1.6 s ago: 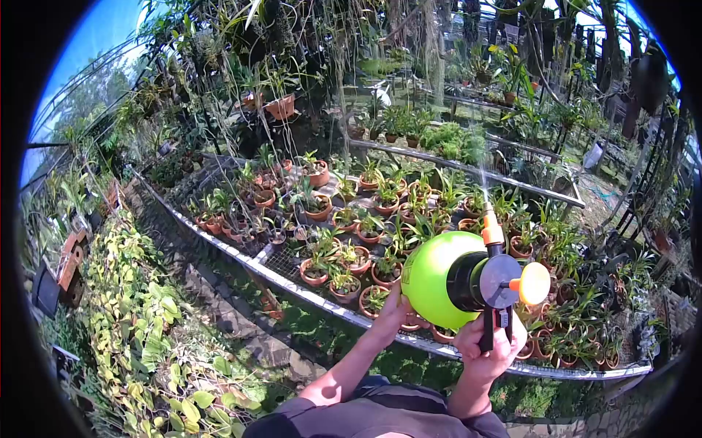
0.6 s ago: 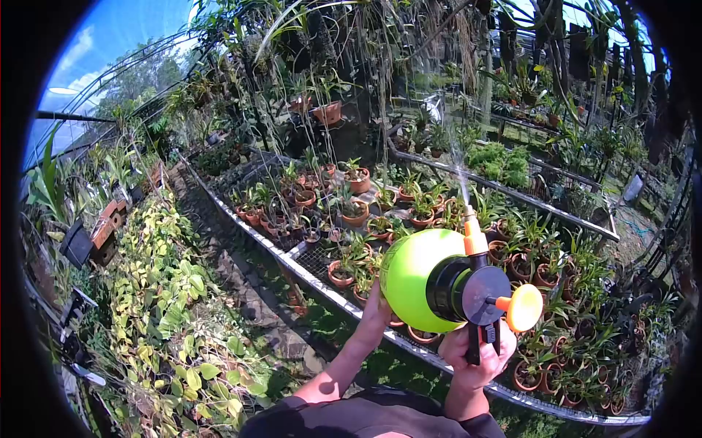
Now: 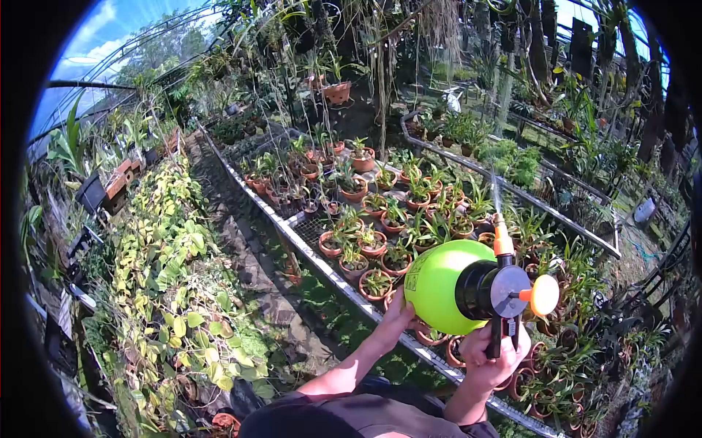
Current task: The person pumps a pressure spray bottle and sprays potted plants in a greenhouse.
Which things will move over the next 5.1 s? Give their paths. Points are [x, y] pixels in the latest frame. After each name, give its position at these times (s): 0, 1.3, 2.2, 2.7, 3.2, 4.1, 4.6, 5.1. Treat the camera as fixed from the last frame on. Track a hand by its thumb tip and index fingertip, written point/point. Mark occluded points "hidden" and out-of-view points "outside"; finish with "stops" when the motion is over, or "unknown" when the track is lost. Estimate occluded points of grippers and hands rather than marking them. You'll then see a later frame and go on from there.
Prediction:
green pressure spray bottle with orange pump: [469, 288] [440, 262] [389, 250] [475, 278] [432, 276] [304, 282] [262, 271] [245, 221]
left hand: [412, 301]/[416, 283] [400, 266]/[415, 264] [354, 271]/[367, 264] [433, 290]/[441, 285] [379, 292]/[381, 268] [299, 316]/[313, 326] [263, 277]/[268, 285] [244, 230]/[249, 235]
right hand: [510, 336]/[486, 332] [442, 287]/[433, 290] [402, 264]/[393, 271] [507, 301]/[487, 307] [473, 321]/[457, 318] [302, 284]/[307, 288] [261, 286]/[261, 277] [241, 224]/[240, 224]

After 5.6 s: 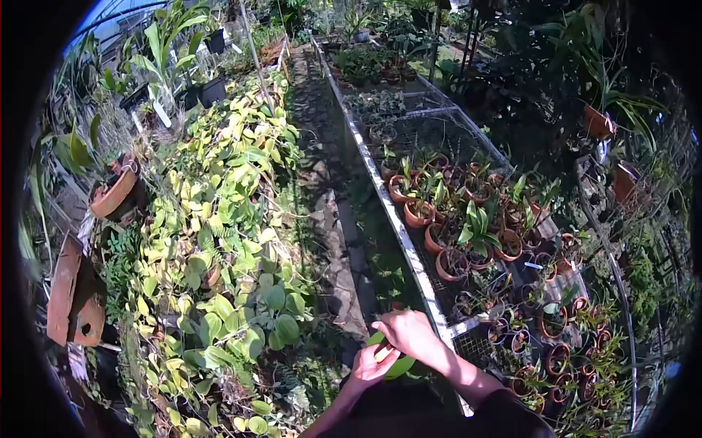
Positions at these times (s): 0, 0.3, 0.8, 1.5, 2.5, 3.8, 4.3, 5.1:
green pressure spray bottle with orange pump: [389, 353] [341, 271] [328, 183] [320, 115] [301, 75] [300, 46] [296, 46] [297, 39]
left hand: [394, 353]/[389, 350] [359, 281]/[353, 280] [338, 190]/[336, 190] [328, 131]/[325, 133] [308, 76]/[307, 78] [304, 48]/[302, 49] [302, 47]/[301, 48] [301, 41]/[300, 41]
right hand: [378, 325]/[391, 328] [347, 222]/[361, 235] [331, 146]/[339, 155] [324, 82]/[327, 91] [307, 62]/[309, 67] [302, 40]/[303, 40] [304, 36]/[304, 38] [299, 32]/[300, 34]

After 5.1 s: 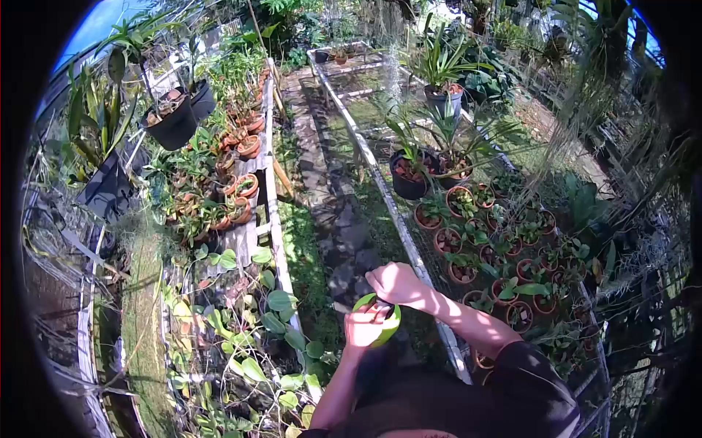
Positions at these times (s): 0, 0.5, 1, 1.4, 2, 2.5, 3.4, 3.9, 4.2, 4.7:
green pressure spray bottle with orange pump: [375, 318] [338, 224] [338, 159] [327, 141] [307, 105] [318, 86] [306, 76] [306, 74] [312, 69] [325, 64]
left hand: [386, 312]/[384, 306] [354, 217]/[350, 216] [347, 160]/[344, 161] [338, 135]/[334, 139] [320, 111]/[320, 110] [327, 90]/[325, 90] [314, 80]/[315, 80] [317, 77]/[313, 79] [320, 69]/[317, 71] [333, 66]/[331, 68]
right hand: [372, 270]/[382, 278] [342, 189]/[349, 199] [339, 129]/[346, 137] [330, 114]/[338, 122] [323, 77]/[326, 85] [326, 68]/[330, 74] [317, 60]/[320, 63] [320, 56]/[322, 61] [323, 55]/[325, 60] [338, 51]/[338, 50]

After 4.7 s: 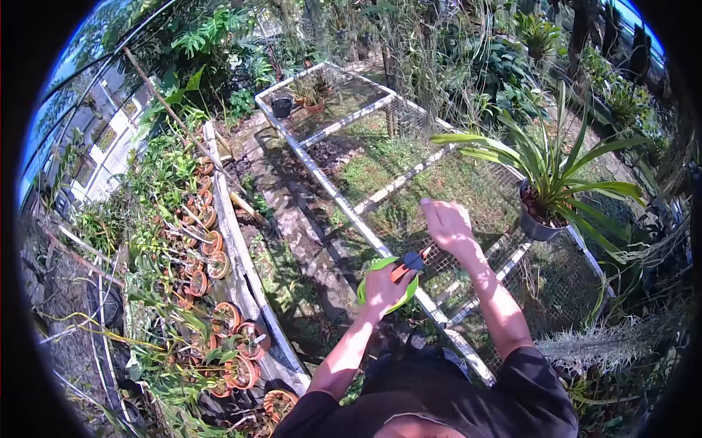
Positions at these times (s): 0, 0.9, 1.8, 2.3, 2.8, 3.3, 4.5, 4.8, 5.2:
green pressure spray bottle with orange pump: [391, 280] [343, 253] [316, 199] [365, 217] [383, 198] [369, 117] [394, 112] [388, 115] [368, 129]
left hand: [412, 274]/[401, 269] [362, 239]/[355, 237] [332, 193]/[329, 192] [368, 226]/[368, 213] [363, 221]/[368, 222] [343, 127]/[360, 131] [361, 116]/[380, 122] [360, 124]/[376, 127] [348, 139]/[362, 141]
right hand: [418, 229]/[415, 220] [354, 207]/[362, 213] [328, 161]/[334, 160] [368, 208]/[368, 222] [385, 188]/[380, 198] [376, 117]/[367, 127] [396, 111]/[390, 121] [383, 118]/[377, 121] [354, 132]/[350, 134]

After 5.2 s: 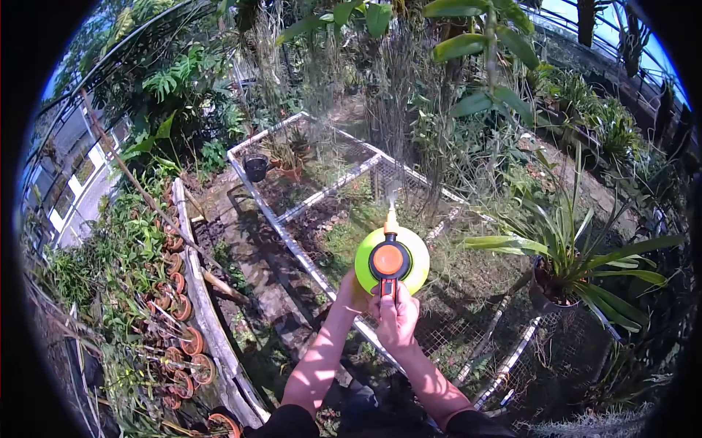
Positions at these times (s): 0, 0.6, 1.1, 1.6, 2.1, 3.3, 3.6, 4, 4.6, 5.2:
green pressure spray bottle with orange pump: [392, 261] [384, 200] [378, 227] [321, 208] [289, 137] [306, 195] [305, 224] [334, 320] [379, 259] [429, 166]
left hand: [356, 260]/[375, 260] [355, 193]/[379, 192] [359, 224]/[376, 226] [315, 199]/[329, 201] [299, 130]/[314, 134] [309, 191]/[326, 203] [298, 220]/[317, 229] [320, 305]/[339, 321] [360, 232]/[386, 241] [405, 168]/[427, 172]
right hand: [387, 294]/[377, 290] [372, 228]/[368, 226] [368, 241]/[362, 242] [295, 223]/[294, 222] [248, 148]/[253, 145] [264, 191]/[267, 190] [267, 226]/[270, 227] [313, 320]/[308, 318] [334, 288]/[333, 278] [393, 175]/[390, 171]

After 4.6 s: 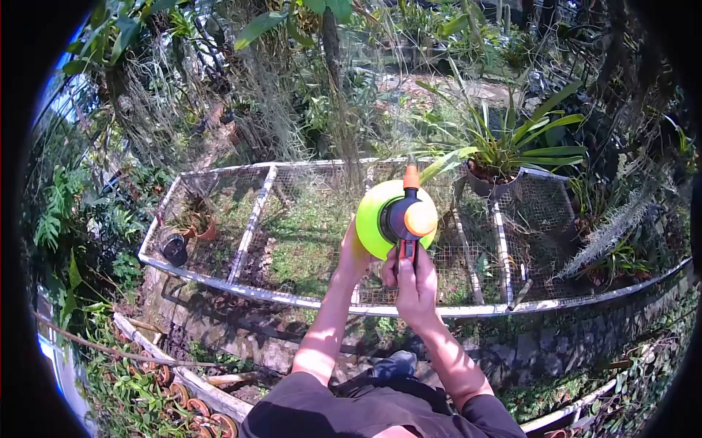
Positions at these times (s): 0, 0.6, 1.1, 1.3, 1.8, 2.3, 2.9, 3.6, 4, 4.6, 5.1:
green pressure spray bottle with orange pump: [399, 220] [381, 127] [444, 106] [453, 99] [462, 174] [471, 308] [445, 330] [453, 343] [454, 345] [458, 359] [448, 363]
left hand: [354, 217]/[376, 212] [345, 145]/[368, 138] [400, 108]/[422, 115] [405, 111]/[430, 112] [416, 190]/[431, 185] [443, 323]/[447, 324] [447, 341]/[447, 342] [449, 355]/[442, 354] [448, 355]/[442, 354] [458, 356]/[446, 356] [456, 353]/[442, 353]
right hand: [404, 259]/[392, 256] [384, 140]/[374, 140] [449, 116]/[434, 114] [464, 109]/[451, 111] [492, 182]/[481, 188] [457, 318]/[453, 311] [484, 323]/[485, 322] [464, 309]/[463, 319] [469, 310]/[465, 320] [454, 338]/[465, 341] [461, 321]/[460, 314]

